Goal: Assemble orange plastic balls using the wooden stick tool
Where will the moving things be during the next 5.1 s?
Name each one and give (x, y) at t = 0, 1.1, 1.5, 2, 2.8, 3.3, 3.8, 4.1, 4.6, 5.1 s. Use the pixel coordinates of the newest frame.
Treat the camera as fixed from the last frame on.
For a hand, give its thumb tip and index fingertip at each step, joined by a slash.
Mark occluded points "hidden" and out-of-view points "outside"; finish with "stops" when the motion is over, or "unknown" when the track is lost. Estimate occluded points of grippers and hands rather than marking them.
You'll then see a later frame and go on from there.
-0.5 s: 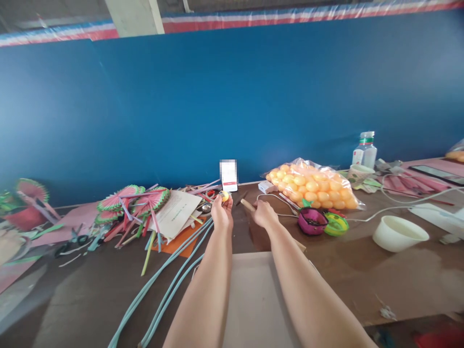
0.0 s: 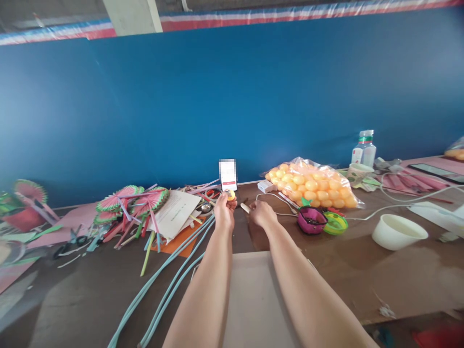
small orange plastic ball: (231, 196) (239, 195) (242, 196) stops
left hand: (226, 192)/(228, 191) (238, 191)/(238, 189) (239, 190)/(242, 189) (247, 194)/(244, 189) (248, 194)/(245, 189) (251, 197)/(245, 190) (253, 199)/(246, 190) (243, 192)/(243, 190) (243, 192)/(242, 191) (239, 191)/(241, 193)
right hand: (250, 212)/(249, 208) (242, 193)/(240, 191) (245, 191)/(245, 193) (247, 189)/(248, 193) (247, 189)/(247, 193) (248, 188)/(247, 193) (248, 189)/(248, 193) (249, 187)/(247, 193) (246, 190)/(246, 194) (245, 193)/(244, 193)

